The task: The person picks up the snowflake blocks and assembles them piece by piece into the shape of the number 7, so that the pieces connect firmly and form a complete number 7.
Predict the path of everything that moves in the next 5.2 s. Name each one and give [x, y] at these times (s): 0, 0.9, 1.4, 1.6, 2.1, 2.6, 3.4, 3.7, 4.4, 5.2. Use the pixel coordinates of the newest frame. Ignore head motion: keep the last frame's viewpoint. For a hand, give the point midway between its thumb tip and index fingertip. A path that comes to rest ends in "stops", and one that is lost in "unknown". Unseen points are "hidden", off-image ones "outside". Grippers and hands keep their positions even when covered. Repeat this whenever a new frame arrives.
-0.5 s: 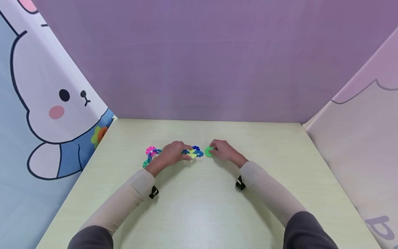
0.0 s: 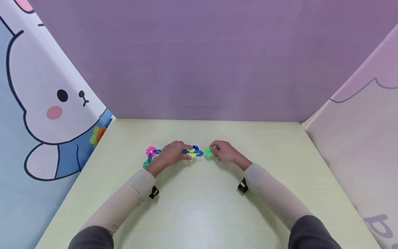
multicolored snowflake block chain: [185, 151] [185, 151] [186, 152] [186, 153] [186, 152] [184, 154] [184, 158] [182, 158] stops
green snowflake block: [209, 152] [208, 154] [206, 155] [205, 156] [205, 155] [204, 158] [204, 161] [202, 162] stops
right hand: [208, 150] [207, 152] [205, 153] [204, 153] [204, 153] [203, 153] [198, 145] [195, 147] [195, 149] [200, 146]

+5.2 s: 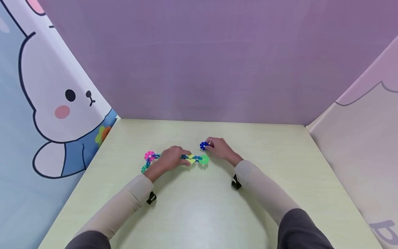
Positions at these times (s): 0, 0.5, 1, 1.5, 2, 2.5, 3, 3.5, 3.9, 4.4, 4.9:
multicolored snowflake block chain: [184, 157] [185, 156] [185, 155] [187, 154] [189, 153] [190, 151] [195, 148] [204, 143] [208, 141] [212, 141] [215, 144]
green snowflake block: [204, 160] [205, 159] [205, 157] [206, 157] [208, 156] [208, 155] [213, 155] [222, 153] [226, 152] [229, 153] [230, 156]
dark blue snowflake block: [204, 146] [210, 149] [214, 154] [214, 156] [215, 156] [216, 155] [220, 157] [229, 156] [233, 156] [236, 156] [237, 160]
left hand: [190, 161] [191, 159] [190, 158] [192, 158] [194, 156] [195, 155] [198, 149] [180, 137] [167, 139] [173, 141] [175, 139]
right hand: [204, 147] [210, 151] [214, 156] [214, 158] [214, 157] [215, 158] [220, 160] [228, 159] [232, 159] [235, 160] [235, 162]

